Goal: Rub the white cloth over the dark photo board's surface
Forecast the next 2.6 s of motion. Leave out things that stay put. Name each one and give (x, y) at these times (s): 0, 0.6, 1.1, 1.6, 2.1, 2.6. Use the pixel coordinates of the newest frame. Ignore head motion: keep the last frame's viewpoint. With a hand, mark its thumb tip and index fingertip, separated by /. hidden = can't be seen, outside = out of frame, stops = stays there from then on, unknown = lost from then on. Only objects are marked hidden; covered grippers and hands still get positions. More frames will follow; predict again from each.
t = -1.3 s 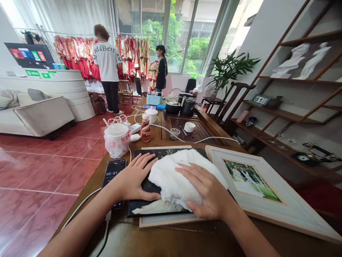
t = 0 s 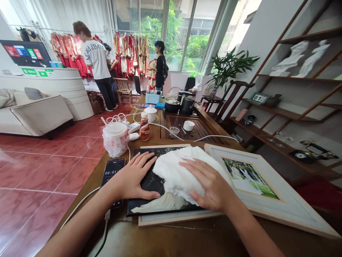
white cloth: (190, 175) (183, 178) (183, 177) (186, 175) (187, 174) (192, 172)
right hand: (188, 192)/(181, 166) (186, 200)/(176, 171) (186, 199)/(177, 171) (187, 193)/(179, 166) (187, 190)/(179, 165) (189, 186)/(183, 162)

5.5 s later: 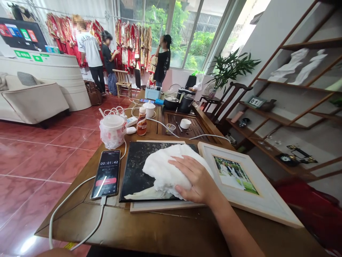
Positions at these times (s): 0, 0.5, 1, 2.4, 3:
white cloth: (175, 168) (175, 169) (178, 167) (180, 162) (181, 163)

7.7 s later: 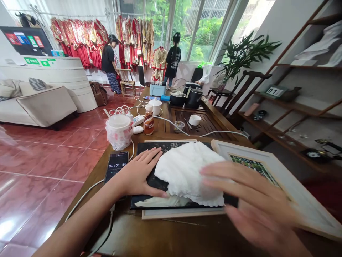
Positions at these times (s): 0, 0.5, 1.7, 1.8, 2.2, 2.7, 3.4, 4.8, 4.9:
white cloth: (191, 171) (189, 170) (198, 167) (201, 165) (198, 168) (198, 169) (201, 168) (197, 169) (199, 168)
right hand: (216, 207)/(204, 187) (186, 196)/(176, 167) (195, 187)/(186, 164) (195, 183)/(189, 161) (195, 189)/(186, 165) (195, 191)/(187, 168) (196, 188)/(189, 166) (193, 190)/(185, 166) (194, 187)/(187, 164)

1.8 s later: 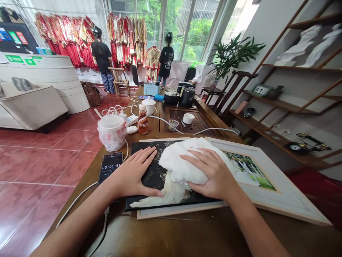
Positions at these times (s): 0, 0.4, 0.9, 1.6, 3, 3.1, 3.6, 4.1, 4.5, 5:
right hand: (189, 179)/(182, 157) (189, 185)/(179, 162) (188, 187)/(180, 165) (189, 183)/(182, 163) (187, 185)/(178, 163) (188, 183)/(181, 160) (188, 181)/(182, 158) (189, 177)/(183, 156) (190, 178)/(183, 157) (188, 183)/(179, 162)

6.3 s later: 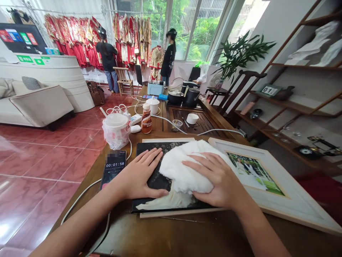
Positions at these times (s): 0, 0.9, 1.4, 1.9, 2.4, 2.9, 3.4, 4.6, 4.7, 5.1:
white cloth: (194, 166) (188, 172) (191, 169) (195, 166) (193, 168) (195, 166) (195, 167) (188, 172) (191, 170) (189, 173)
right hand: (194, 187)/(184, 164) (190, 197)/(176, 172) (191, 191)/(180, 169) (193, 187)/(184, 166) (194, 189)/(183, 168) (195, 187)/(185, 166) (195, 189)/(184, 168) (191, 197)/(178, 173) (193, 193)/(181, 170) (191, 198)/(179, 174)

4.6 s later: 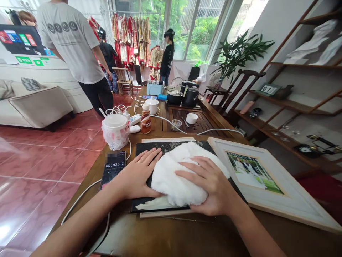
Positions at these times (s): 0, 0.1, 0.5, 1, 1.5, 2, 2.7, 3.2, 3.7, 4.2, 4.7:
white cloth: (188, 172) (190, 170) (188, 173) (190, 172) (190, 172) (188, 174) (195, 167) (196, 166) (197, 165) (193, 168) (191, 169)
right hand: (191, 196)/(177, 173) (192, 192)/(180, 170) (190, 197)/(178, 174) (190, 195)/(179, 172) (191, 196)/(178, 173) (190, 200)/(177, 175) (194, 189)/(185, 167) (193, 187)/(185, 165) (194, 187)/(185, 165) (191, 189)/(181, 166) (191, 191)/(179, 168)

